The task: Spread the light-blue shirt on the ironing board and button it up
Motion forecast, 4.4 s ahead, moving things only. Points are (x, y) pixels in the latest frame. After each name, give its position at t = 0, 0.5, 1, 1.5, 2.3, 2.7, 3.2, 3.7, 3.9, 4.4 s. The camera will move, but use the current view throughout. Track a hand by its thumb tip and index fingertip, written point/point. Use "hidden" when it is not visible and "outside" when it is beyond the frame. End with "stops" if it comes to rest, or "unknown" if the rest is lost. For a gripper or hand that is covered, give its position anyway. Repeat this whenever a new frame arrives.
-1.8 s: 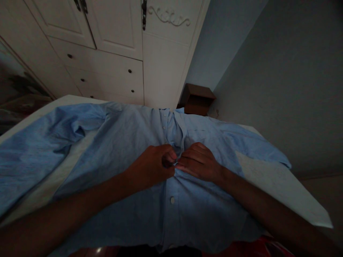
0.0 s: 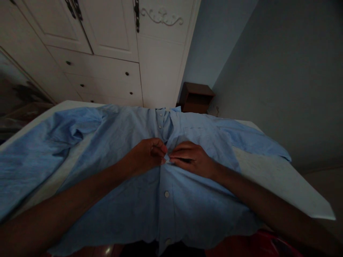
left hand: (165, 162)/(165, 154) (165, 160)/(163, 152) (165, 162)/(164, 152) (163, 162)/(164, 155) (169, 158)/(165, 148) (168, 156)/(165, 148) (168, 157)/(164, 149) (168, 157)/(166, 150) (166, 157)/(167, 151) (161, 151)/(166, 142)
right hand: (171, 161)/(168, 160) (171, 163)/(167, 157) (171, 163)/(168, 160) (170, 161)/(168, 162) (171, 157)/(169, 157) (169, 160)/(168, 155) (171, 159)/(172, 156) (170, 166)/(170, 161) (172, 164)/(171, 162) (175, 168)/(170, 147)

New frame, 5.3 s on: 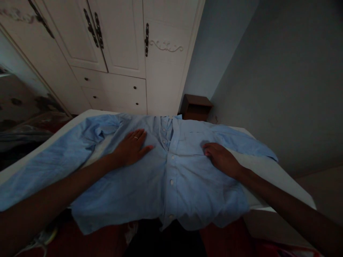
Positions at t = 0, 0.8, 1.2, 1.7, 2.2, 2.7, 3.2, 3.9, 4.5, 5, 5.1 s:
left hand: (152, 147)/(146, 133) (108, 149)/(98, 156) (111, 148)/(102, 152) (166, 139)/(168, 141) (166, 139)/(168, 141) (172, 141)/(176, 136) (172, 143)/(173, 144) (174, 139)/(175, 142) stops
right hand: (207, 153)/(206, 156) (233, 157)/(233, 160) (229, 155)/(229, 158) (190, 142)/(179, 140) (180, 141)/(176, 143) (178, 139)/(175, 140) (177, 143)/(174, 144) (180, 141)/(177, 141) stops

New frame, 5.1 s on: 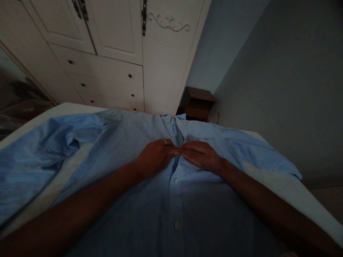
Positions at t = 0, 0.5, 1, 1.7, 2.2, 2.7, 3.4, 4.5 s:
left hand: (177, 153)/(180, 155) (179, 160)/(180, 158) (174, 154)/(177, 158) (174, 154)/(180, 159) (174, 158)/(176, 162) unknown
right hand: (184, 156)/(179, 154) (183, 156)/(179, 155) (183, 155)/(179, 155) (182, 157)/(178, 155) (180, 158)/(178, 151) (180, 158)/(179, 154) (180, 158)/(179, 153) (177, 156)/(177, 155)

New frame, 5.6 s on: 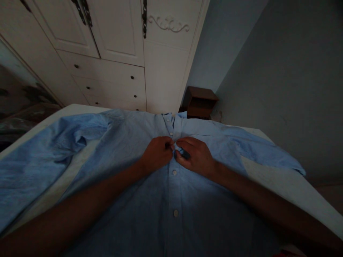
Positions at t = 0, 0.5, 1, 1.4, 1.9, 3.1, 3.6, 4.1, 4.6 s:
left hand: (171, 147)/(173, 151) (171, 149)/(174, 154) (173, 147)/(176, 151) (176, 148)/(176, 151) (174, 148)/(176, 152) (177, 141)/(176, 148) (175, 140)/(176, 146) (177, 143)/(178, 147) (176, 144)/(179, 146)
right hand: (177, 151)/(175, 148) (176, 152)/(177, 150) (177, 150)/(177, 149) (177, 150)/(176, 150) (177, 151)/(177, 151) (179, 145)/(177, 143) (180, 147)/(179, 145) stops

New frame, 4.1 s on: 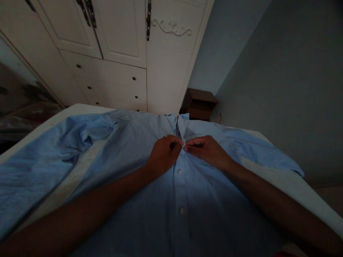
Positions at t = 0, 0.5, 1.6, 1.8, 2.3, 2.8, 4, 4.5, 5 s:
light-blue shirt: (181, 163) (182, 163) (180, 164) (180, 164) (180, 164) (179, 165) (184, 183) (191, 226) (182, 201)
left hand: (182, 143)/(183, 148) (181, 145)/(183, 147) (179, 143)/(180, 148) (178, 145)/(178, 149) (179, 150)/(181, 142) (159, 145)/(157, 132) outside/(80, 256) unknown
right hand: (185, 148)/(184, 152) (184, 149)/(185, 151) (184, 148)/(184, 150) (183, 149)/(184, 153) (188, 149)/(187, 141) (236, 163)/(243, 164) (274, 234)/(274, 228) outside outside

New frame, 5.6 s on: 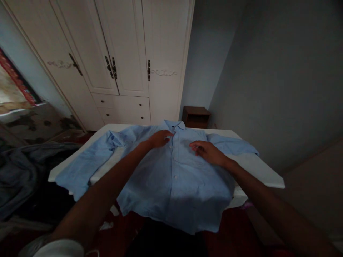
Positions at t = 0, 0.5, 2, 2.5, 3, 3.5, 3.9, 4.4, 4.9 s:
left hand: (168, 140)/(173, 138) (171, 142)/(172, 144) (173, 147)/(174, 147) (174, 144)/(176, 142) (172, 149)/(172, 150) (175, 148)/(174, 149) (176, 143)/(175, 146) (176, 143)/(176, 146) (174, 146)/(176, 148)
right hand: (195, 149)/(189, 149) (182, 145)/(176, 142) (176, 145)/(175, 147) stops

